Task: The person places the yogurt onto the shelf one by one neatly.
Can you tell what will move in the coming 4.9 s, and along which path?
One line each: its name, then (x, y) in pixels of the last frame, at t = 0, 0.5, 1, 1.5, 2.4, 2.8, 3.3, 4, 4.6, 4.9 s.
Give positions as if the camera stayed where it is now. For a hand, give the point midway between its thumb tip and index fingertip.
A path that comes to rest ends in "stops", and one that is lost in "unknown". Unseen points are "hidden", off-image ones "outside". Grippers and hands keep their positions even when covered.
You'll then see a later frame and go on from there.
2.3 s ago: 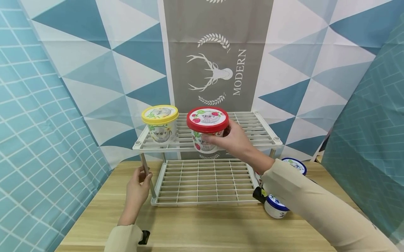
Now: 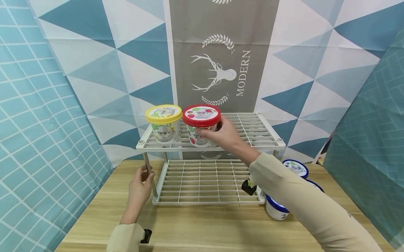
right hand: (199, 124) (199, 122) (199, 122) (198, 122) (198, 122) (197, 123) (198, 123) (205, 121) (227, 127) (239, 134)

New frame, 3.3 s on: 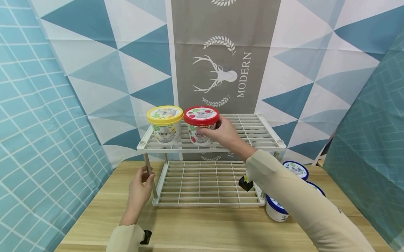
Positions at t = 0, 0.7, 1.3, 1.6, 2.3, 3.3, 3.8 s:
right hand: (199, 124) (206, 122) (228, 128) (240, 135) (266, 156) (293, 182) (299, 193)

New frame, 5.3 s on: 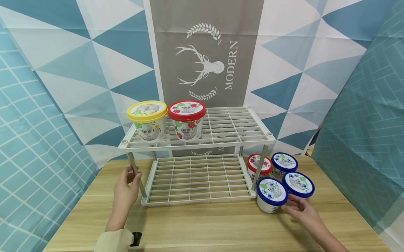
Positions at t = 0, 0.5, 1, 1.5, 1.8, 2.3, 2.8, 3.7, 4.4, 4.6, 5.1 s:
right hand: (283, 202) (280, 204) (278, 201) (275, 200) (275, 200) (276, 204) (274, 205) (267, 200) (274, 199) (276, 198) (278, 197)

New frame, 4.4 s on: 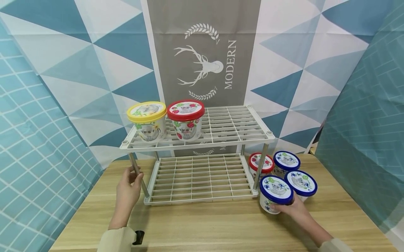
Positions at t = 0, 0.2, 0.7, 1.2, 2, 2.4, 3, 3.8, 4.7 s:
yogurt tub with blue lid: (275, 195) (278, 194) (279, 193) (276, 192) (272, 185) (269, 183) (265, 180) (261, 174) (260, 170)
right hand: (276, 198) (278, 197) (280, 196) (277, 194) (271, 185) (268, 184) (263, 181) (260, 175) (258, 168)

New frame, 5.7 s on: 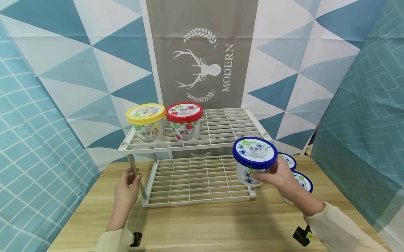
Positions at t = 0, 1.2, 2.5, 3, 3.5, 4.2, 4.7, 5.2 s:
yogurt tub with blue lid: (254, 161) (247, 147) (241, 136) (240, 133) (238, 131) (234, 126) (232, 123) (229, 122)
right hand: (251, 161) (245, 147) (238, 134) (236, 132) (236, 128) (232, 123) (229, 120) (226, 118)

